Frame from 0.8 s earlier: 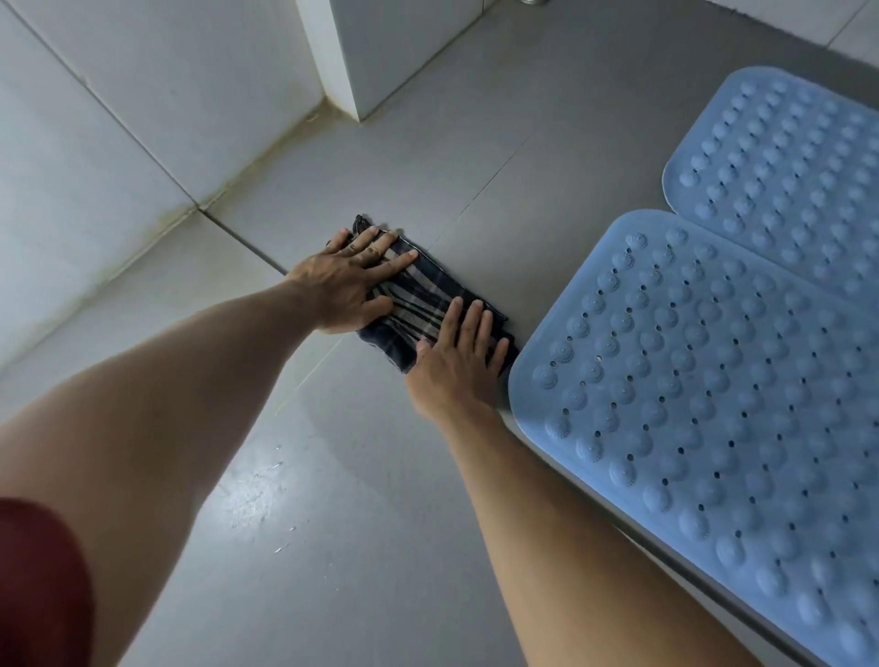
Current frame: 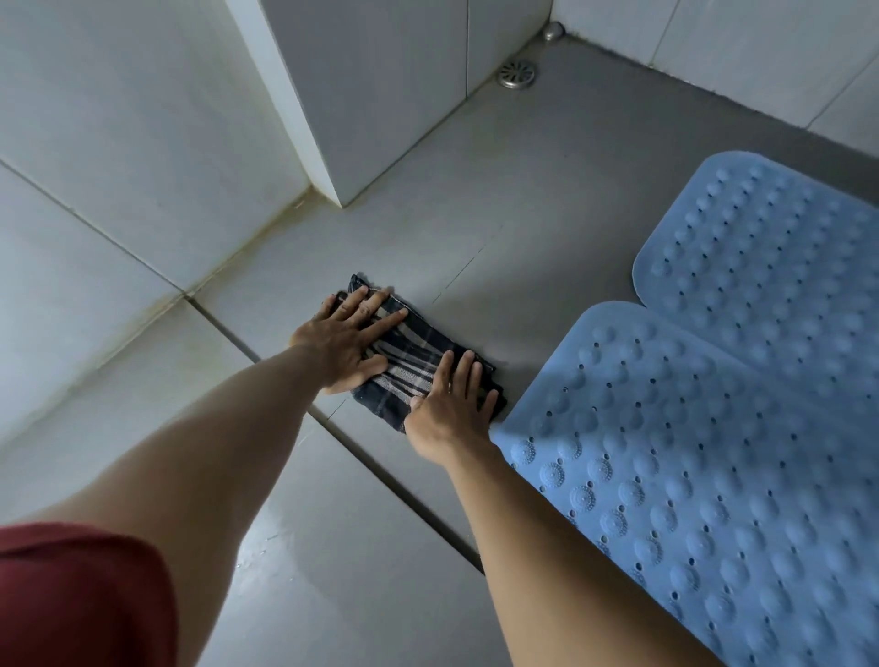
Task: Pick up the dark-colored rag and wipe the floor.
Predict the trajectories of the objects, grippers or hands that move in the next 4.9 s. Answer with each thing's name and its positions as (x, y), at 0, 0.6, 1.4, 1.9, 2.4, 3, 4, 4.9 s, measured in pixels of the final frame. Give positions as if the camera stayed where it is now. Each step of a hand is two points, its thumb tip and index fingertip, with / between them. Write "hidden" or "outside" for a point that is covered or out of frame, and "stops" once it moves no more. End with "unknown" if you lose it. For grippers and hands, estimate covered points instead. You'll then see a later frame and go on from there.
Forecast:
dark plaid rag: (412, 358) (420, 343) (485, 282) (521, 246) (568, 195) (593, 170) (652, 106) outside
left hand: (394, 351)/(404, 303) (401, 337)/(416, 295) (474, 271)/(486, 233) (512, 234)/(520, 200) (563, 184)/(572, 153) (586, 162)/(593, 132) (641, 85)/(652, 70) outside
right hand: (421, 394)/(453, 349) (424, 375)/(464, 339) (503, 295)/(540, 277) (539, 258)/(572, 240) (587, 207)/(620, 192) (610, 176)/(643, 162) (676, 104)/(702, 92) outside

